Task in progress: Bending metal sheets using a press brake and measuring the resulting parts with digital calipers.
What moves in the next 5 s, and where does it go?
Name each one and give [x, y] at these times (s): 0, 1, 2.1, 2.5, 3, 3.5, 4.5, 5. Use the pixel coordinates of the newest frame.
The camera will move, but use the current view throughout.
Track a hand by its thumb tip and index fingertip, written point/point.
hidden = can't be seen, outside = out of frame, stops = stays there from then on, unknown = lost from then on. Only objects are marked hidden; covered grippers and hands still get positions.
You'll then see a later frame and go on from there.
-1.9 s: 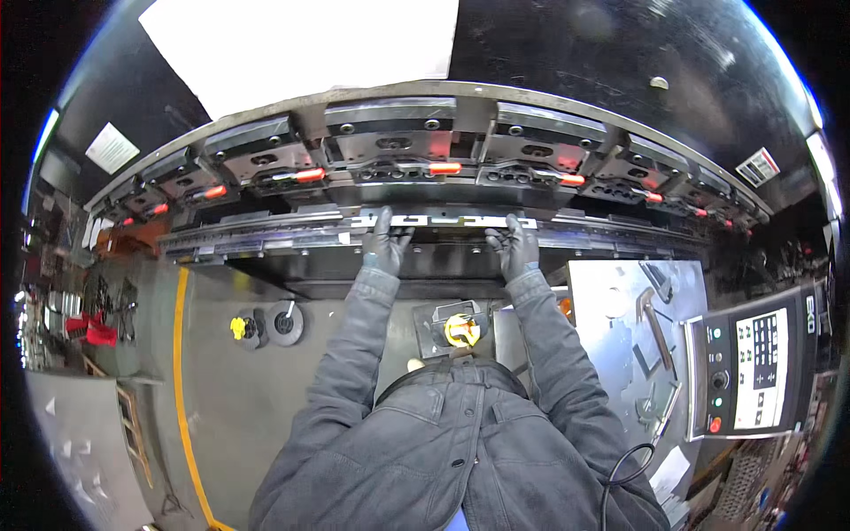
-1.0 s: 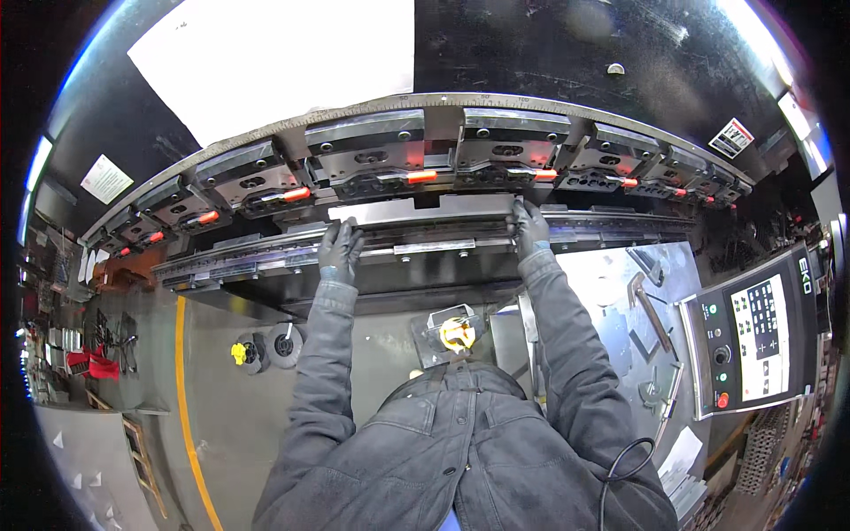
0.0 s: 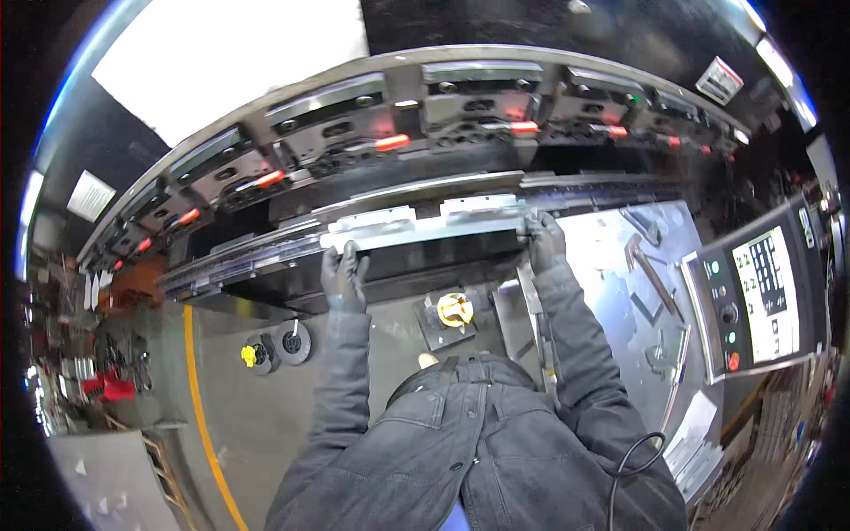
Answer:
bent sheet metal channel: [428, 228] [621, 353] [630, 346] [656, 356] [656, 356] [656, 356] [648, 359] [641, 361]
digital calipers: hidden [677, 381] [690, 375] [685, 366] [644, 386] [644, 403] [607, 406] [611, 405]
left hand: [346, 244]/[341, 241] [620, 270]/[620, 273] [553, 417]/[562, 417] [564, 413]/[580, 411] [587, 305]/[611, 358] [553, 356]/[557, 349] [545, 380]/[556, 360] [538, 357]/[540, 358]
right hand: [529, 210]/[530, 210] [583, 408]/[588, 395] [672, 412]/[679, 405] [666, 406]/[679, 395] [618, 422]/[632, 404] [610, 413]/[633, 397] [590, 427]/[602, 406] [591, 427]/[604, 408]

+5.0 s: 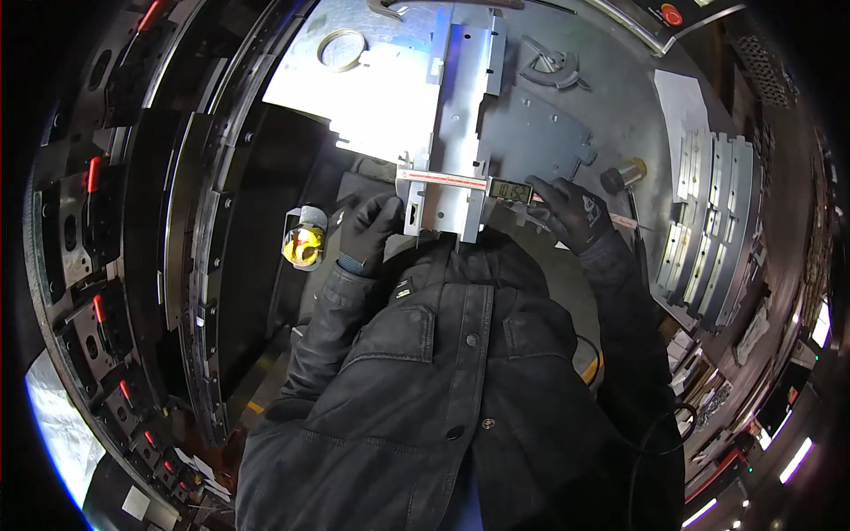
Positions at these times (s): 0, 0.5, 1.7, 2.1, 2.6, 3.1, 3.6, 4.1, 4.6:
bent sheet metal channel: [458, 129] [460, 125] [453, 139] [444, 142] [446, 136] stops
digital calipers: [511, 191] [509, 191] [545, 85] [525, 73] [518, 73] stops
left hand: [393, 202]/[402, 198] [392, 199]/[400, 202] [403, 242]/[401, 215] [395, 254]/[397, 230] [392, 255]/[395, 230] [389, 254]/[392, 230] [389, 255]/[393, 229] [387, 256]/[389, 229] [388, 251]/[387, 223]
right hand: [538, 208]/[534, 176] [540, 208]/[537, 177] [561, 111]/[566, 84] [542, 93]/[542, 71] [548, 93]/[542, 68] [538, 97]/[537, 70] stops

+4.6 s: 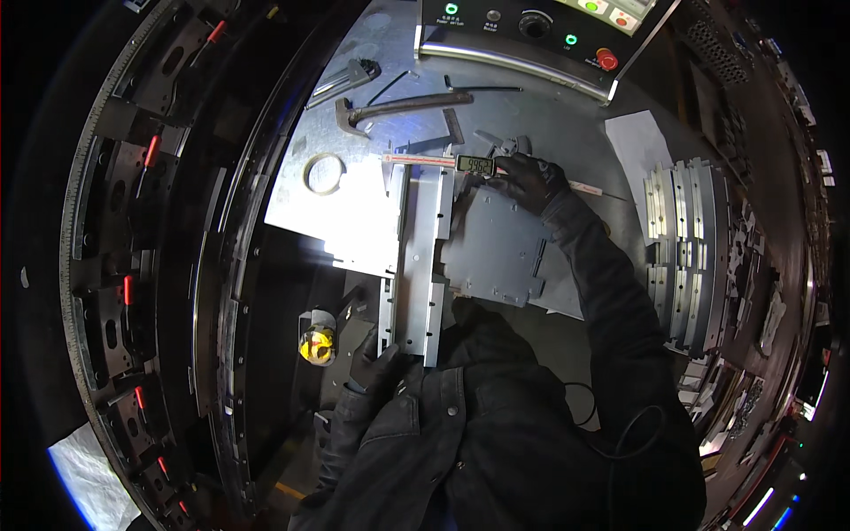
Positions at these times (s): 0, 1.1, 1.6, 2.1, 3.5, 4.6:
bent sheet metal channel: [420, 255] [392, 244] stops
digital calipers: [477, 166] [508, 141] stops
left hand: [392, 346]/[388, 321] [383, 307]/[379, 289] [383, 306]/[377, 289] [386, 316]/[379, 299] [385, 313]/[380, 300] [391, 306]/[391, 296]
right hand: [501, 177]/[496, 157] outside outside outside outside [602, 10]/outside

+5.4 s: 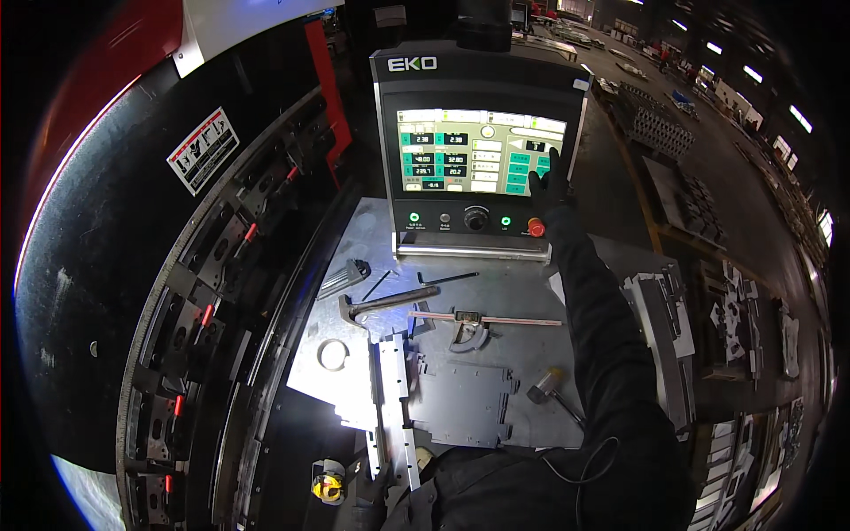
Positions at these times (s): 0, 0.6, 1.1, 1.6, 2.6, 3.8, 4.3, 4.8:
right hand: [534, 170]/[552, 144] [532, 173]/[550, 145] [515, 176]/[526, 144] [504, 174]/[512, 142] [422, 175]/[419, 140] [523, 196]/[531, 171] [530, 194]/[542, 168] [531, 198]/[544, 171]

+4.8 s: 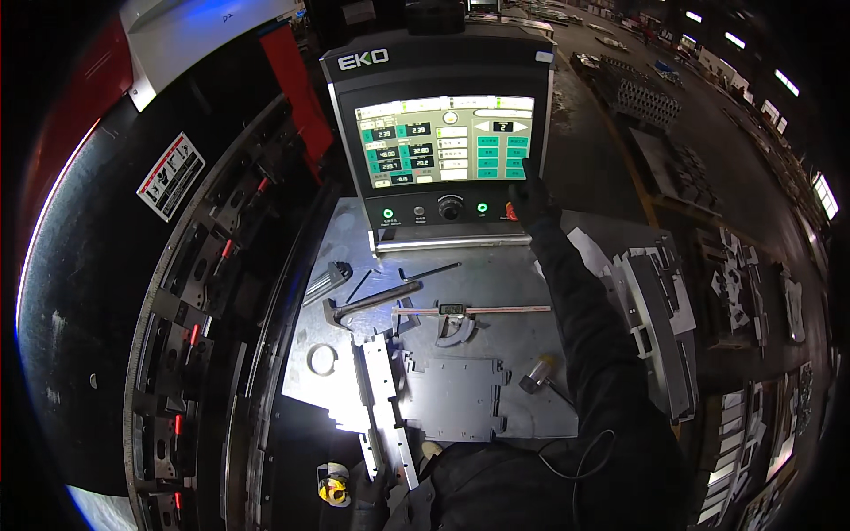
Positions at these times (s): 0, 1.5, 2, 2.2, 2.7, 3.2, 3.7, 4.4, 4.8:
bent sheet metal channel: [384, 408] [388, 407] [403, 406] [399, 407] [397, 409] [402, 402] [397, 403] stops
digital calipers: [454, 309] [452, 303] [460, 287] [430, 311] [445, 427] [437, 429] stops
left hand: [385, 458]/[381, 448] [391, 461]/[386, 450] [402, 464]/[392, 444] [390, 457]/[380, 436] [356, 455]/[385, 439] [371, 448]/[394, 431] [368, 449]/[387, 433] [363, 455]/[380, 432] [369, 451]/[383, 429]
right hand: [512, 180]/[522, 151] [503, 307]/[495, 281] [510, 278]/[500, 266] [491, 314]/[481, 295] [489, 416]/[479, 402] [483, 417]/[463, 400] [487, 413]/[464, 398] [484, 410]/[464, 399] [480, 413]/[465, 399]

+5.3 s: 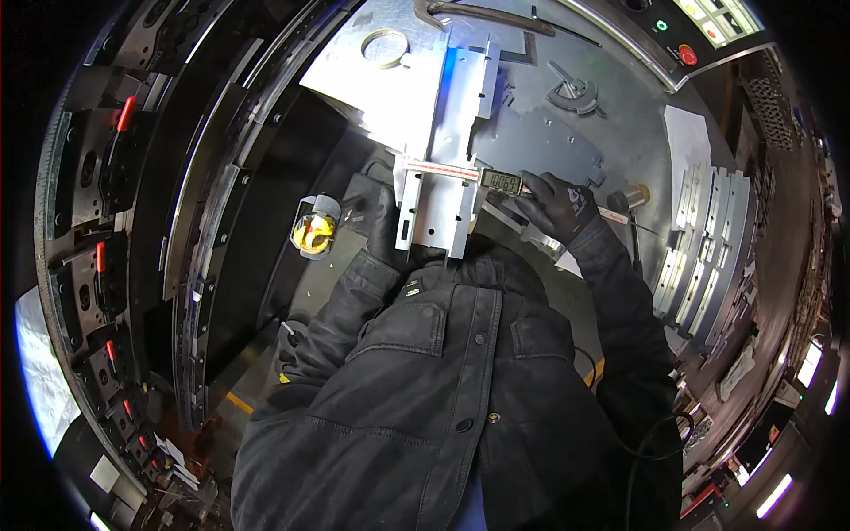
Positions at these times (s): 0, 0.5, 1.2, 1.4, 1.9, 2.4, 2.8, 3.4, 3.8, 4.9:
digital calipers: [502, 181] [507, 183] [504, 184] [505, 183] [502, 184] [505, 185] [509, 200] [502, 212] stops
left hand: [395, 214]/[421, 174] [395, 180]/[429, 181] [388, 183]/[426, 174] [388, 184]/[424, 177] [384, 182]/[418, 173] [381, 184]/[419, 174] [380, 183]/[421, 181] [426, 225]/[405, 176] [392, 184]/[418, 180] [448, 248]/[410, 172]
right hand: [524, 197]/[527, 171] [529, 199]/[529, 171] [536, 200]/[530, 172] [535, 201]/[530, 174] [530, 202]/[527, 174] [532, 202]/[530, 172] [528, 213]/[527, 185] [525, 225]/[527, 201] stops

